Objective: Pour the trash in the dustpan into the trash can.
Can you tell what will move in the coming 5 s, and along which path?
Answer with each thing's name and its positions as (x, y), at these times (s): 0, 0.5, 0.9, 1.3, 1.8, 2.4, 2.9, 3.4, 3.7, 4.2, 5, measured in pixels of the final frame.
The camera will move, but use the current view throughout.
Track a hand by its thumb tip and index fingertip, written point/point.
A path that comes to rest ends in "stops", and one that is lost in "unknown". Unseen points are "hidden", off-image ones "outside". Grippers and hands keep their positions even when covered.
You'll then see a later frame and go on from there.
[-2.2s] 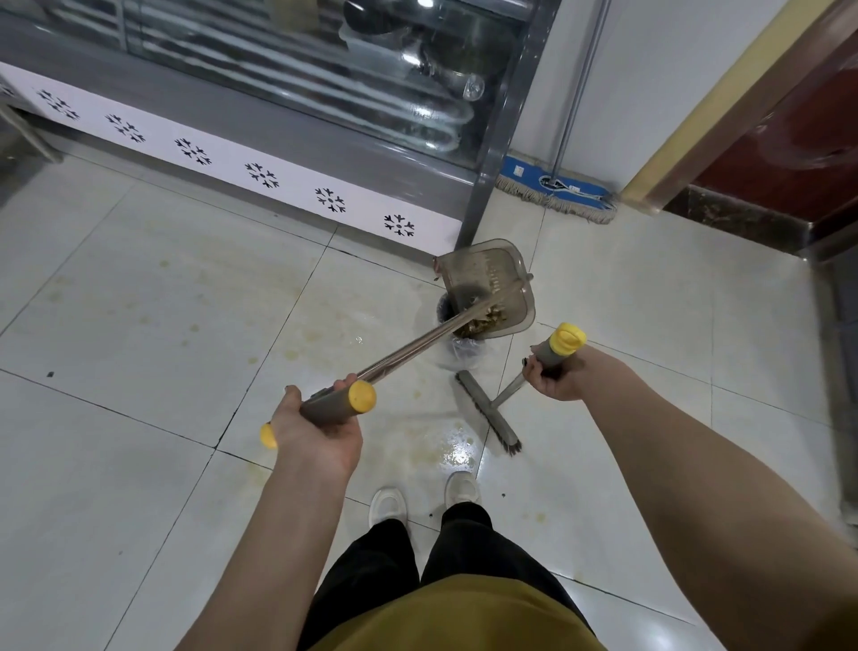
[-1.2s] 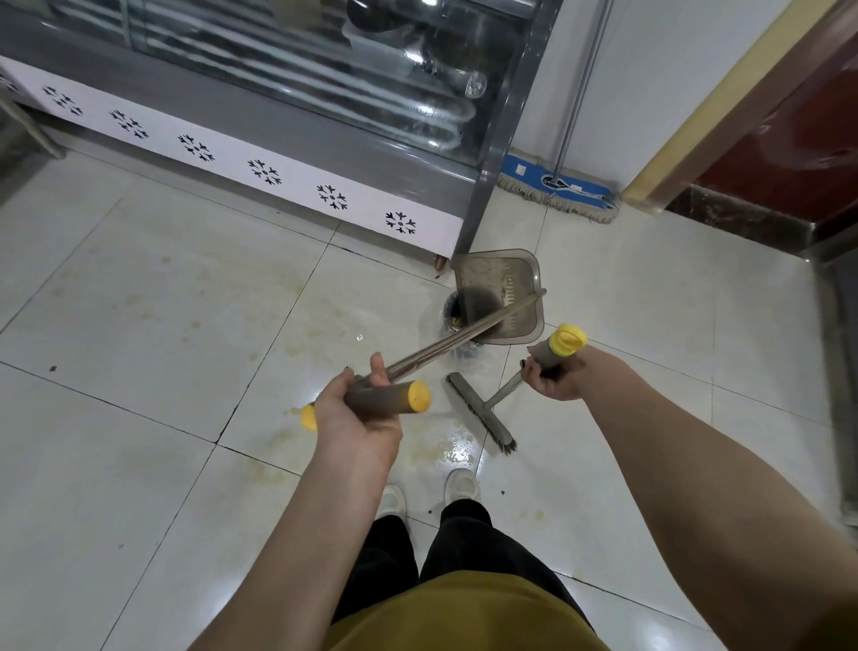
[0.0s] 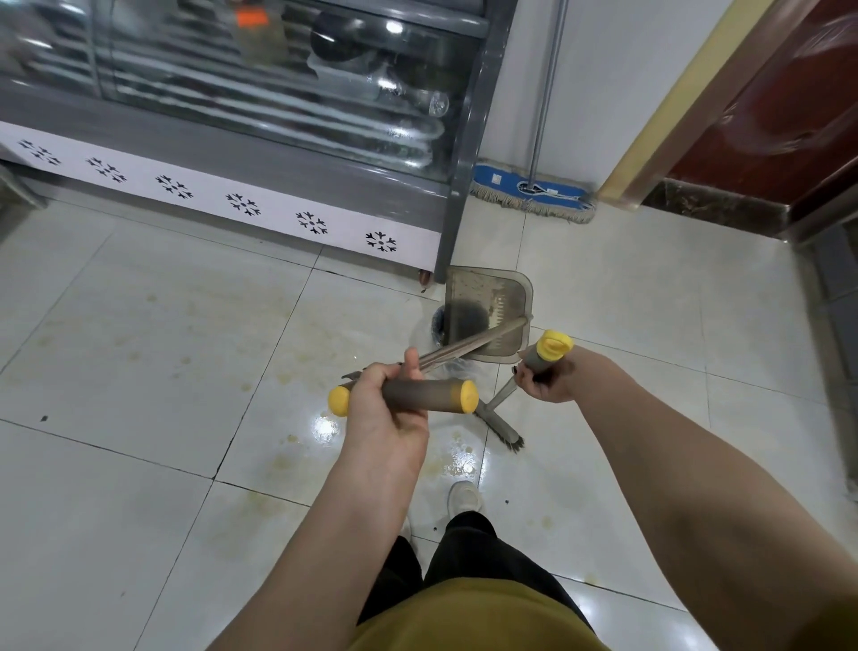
gray long-handled dustpan: (491, 314) (532, 315) (533, 337) (551, 329) (556, 358) (596, 397) (641, 357) (621, 283) (592, 240) (574, 208) (525, 197)
gray broom with yellow tip: (491, 408) (500, 399) (507, 404) (524, 422) (558, 426) (583, 461) (617, 435) (627, 375) (611, 322) (569, 258) (533, 247)
left hand: (405, 366)/(392, 361) (462, 335)/(462, 330) (512, 299)/(510, 294) (592, 196)/(597, 182) (674, 144)/(676, 138) (832, 137)/(832, 128) outside (805, 37)/(805, 28) (716, 41)/(708, 34) (635, 49)/(629, 43) (540, 76)/(540, 75)
right hand: (518, 359)/(519, 364) (547, 355)/(546, 361) (574, 351)/(572, 359) (615, 353)/(620, 359) (683, 359)/(690, 360) (752, 366)/(758, 365) (822, 354)/(816, 353) (778, 252)/(783, 253) (730, 173)/(735, 167) (665, 102)/(674, 94) (570, 84)/(577, 74)

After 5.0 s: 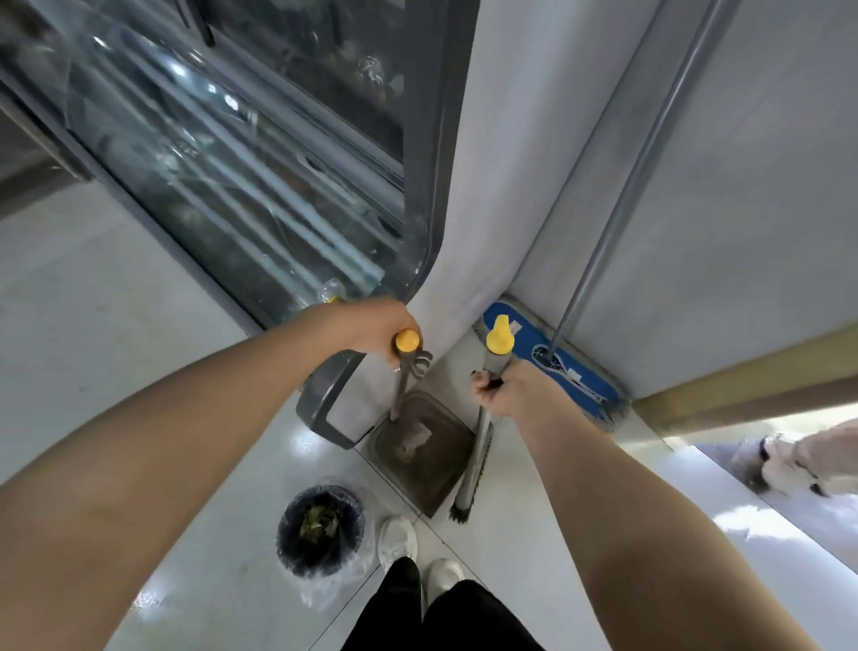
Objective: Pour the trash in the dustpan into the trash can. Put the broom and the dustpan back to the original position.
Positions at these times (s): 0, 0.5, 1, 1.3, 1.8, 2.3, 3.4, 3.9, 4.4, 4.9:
gray long-handled dustpan: (417, 447) (407, 422) (412, 410) (410, 409) (405, 423) (404, 445) (417, 442) stops
gray broom with yellow tip: (476, 459) (446, 437) (438, 433) stops
blue flat mop: (551, 358) (551, 358) (551, 358) (551, 358) (551, 358) (551, 358) (551, 358) (551, 358) (551, 358) (722, 211)
left hand: (395, 367)/(412, 356) (363, 353)/(382, 331) (361, 360)/(369, 324) (364, 352)/(370, 319) (356, 361)/(360, 332) (322, 339)/(324, 318) (854, 109)/(814, 66) outside outside outside
right hand: (491, 364)/(490, 368) (443, 333)/(426, 333) (410, 317)/(402, 328) (405, 316)/(399, 329) (410, 322)/(414, 336) (424, 316)/(428, 330) (840, 194)/outside outside (781, 35)/(773, 38) (689, 44)/(682, 62)

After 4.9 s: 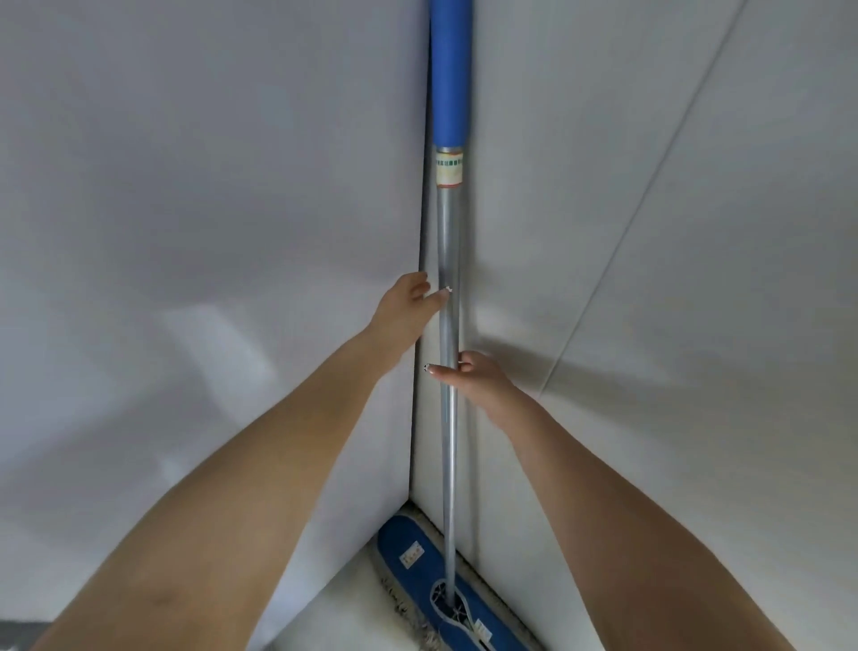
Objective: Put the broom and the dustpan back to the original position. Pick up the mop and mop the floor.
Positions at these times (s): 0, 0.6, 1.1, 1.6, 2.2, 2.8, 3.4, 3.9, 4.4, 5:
blue flat mop: (450, 595) (469, 572) outside outside hidden hidden hidden hidden hidden hidden
left hand: (449, 288)/(429, 275) (454, 292)/(467, 316) (505, 345)/(505, 375) (649, 378)/(631, 432) unknown
right hand: (422, 365)/(442, 365) (419, 370)/(431, 390) (439, 410)/(457, 442) (489, 449)/(508, 504) outside unknown

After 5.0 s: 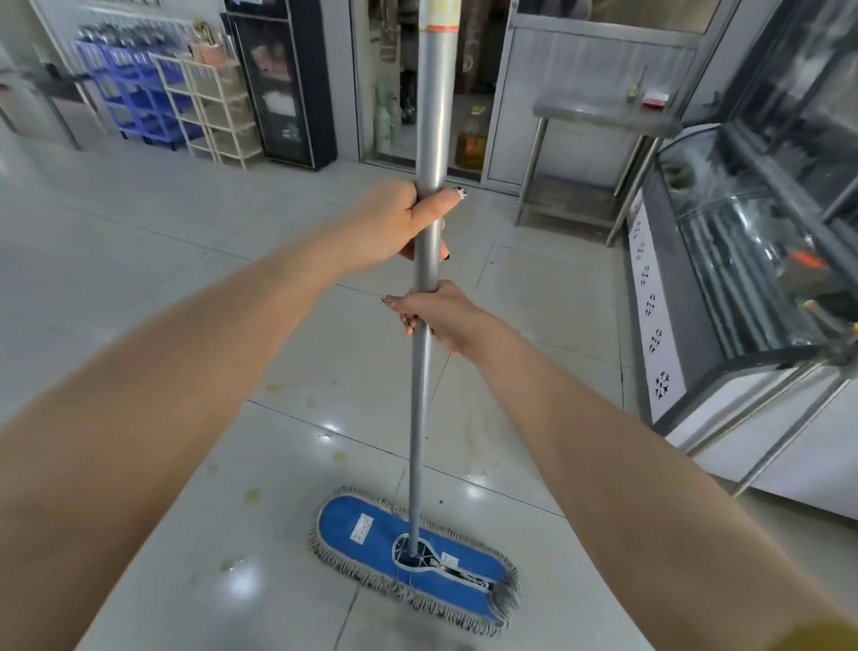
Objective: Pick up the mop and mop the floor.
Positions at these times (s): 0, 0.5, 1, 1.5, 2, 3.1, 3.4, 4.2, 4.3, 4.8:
blue flat mop: (413, 553) (141, 588) outside outside outside outside outside outside outside (194, 637)
left hand: (455, 188)/(440, 225) (290, 328)/(284, 342) (267, 428)/(255, 427) (196, 545)/(210, 532) (204, 586)/(195, 602) outside outside outside outside outside
right hand: (385, 303)/(410, 312) (238, 392)/(258, 403) (237, 453)/(259, 454) (207, 544)/(239, 539) outside/(205, 640) outside outside outside outside outside

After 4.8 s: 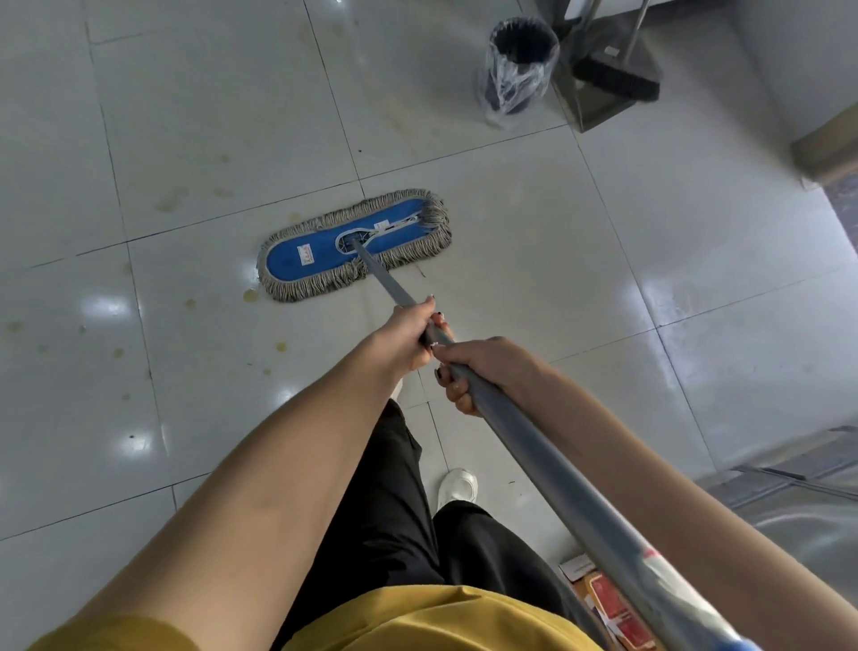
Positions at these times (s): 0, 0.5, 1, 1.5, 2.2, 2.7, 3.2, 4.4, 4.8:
blue flat mop: (355, 242) (286, 52) outside (343, 29) (452, 106) outside outside outside outside
left hand: (437, 301)/(434, 313) (374, 142)/(366, 150) (360, 53)/(356, 52) (421, 120)/(418, 124) (514, 188)/(514, 191) (468, 80)/(466, 82) outside outside outside
right hand: (430, 356)/(446, 369) (349, 151)/(357, 147) (336, 40)/(343, 31) (408, 123)/(417, 118) (512, 195)/(527, 205) (447, 68)/(457, 72) outside outside outside

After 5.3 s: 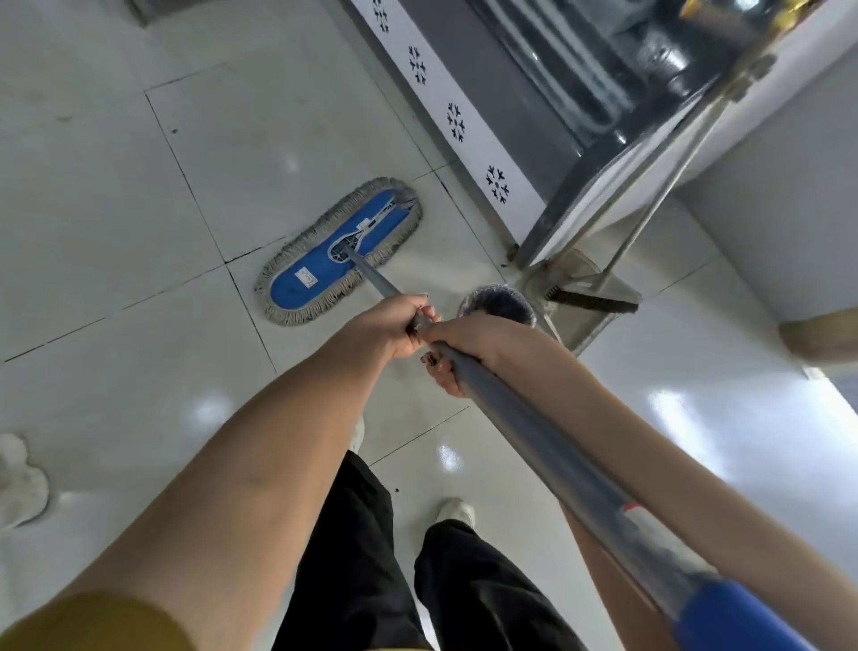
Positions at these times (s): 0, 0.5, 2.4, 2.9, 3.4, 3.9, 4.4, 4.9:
blue flat mop: (343, 248) (458, 307) (474, 213) (529, 312) (502, 270) (434, 157) (371, 68) (417, 124)
left hand: (430, 302)/(427, 308) (535, 364)/(541, 372) (523, 288)/(534, 286) (575, 363)/(591, 372) (581, 303)/(597, 308) (510, 213)/(508, 223) (429, 156)/(428, 163) (477, 219)/(477, 221)
right hand: (406, 337)/(428, 354) (540, 408)/(571, 439) (527, 292)/(549, 318) (595, 400)/(622, 434) (602, 318)/(635, 352) (502, 212)/(507, 251) (401, 177)/(412, 175) (470, 239)/(494, 243)

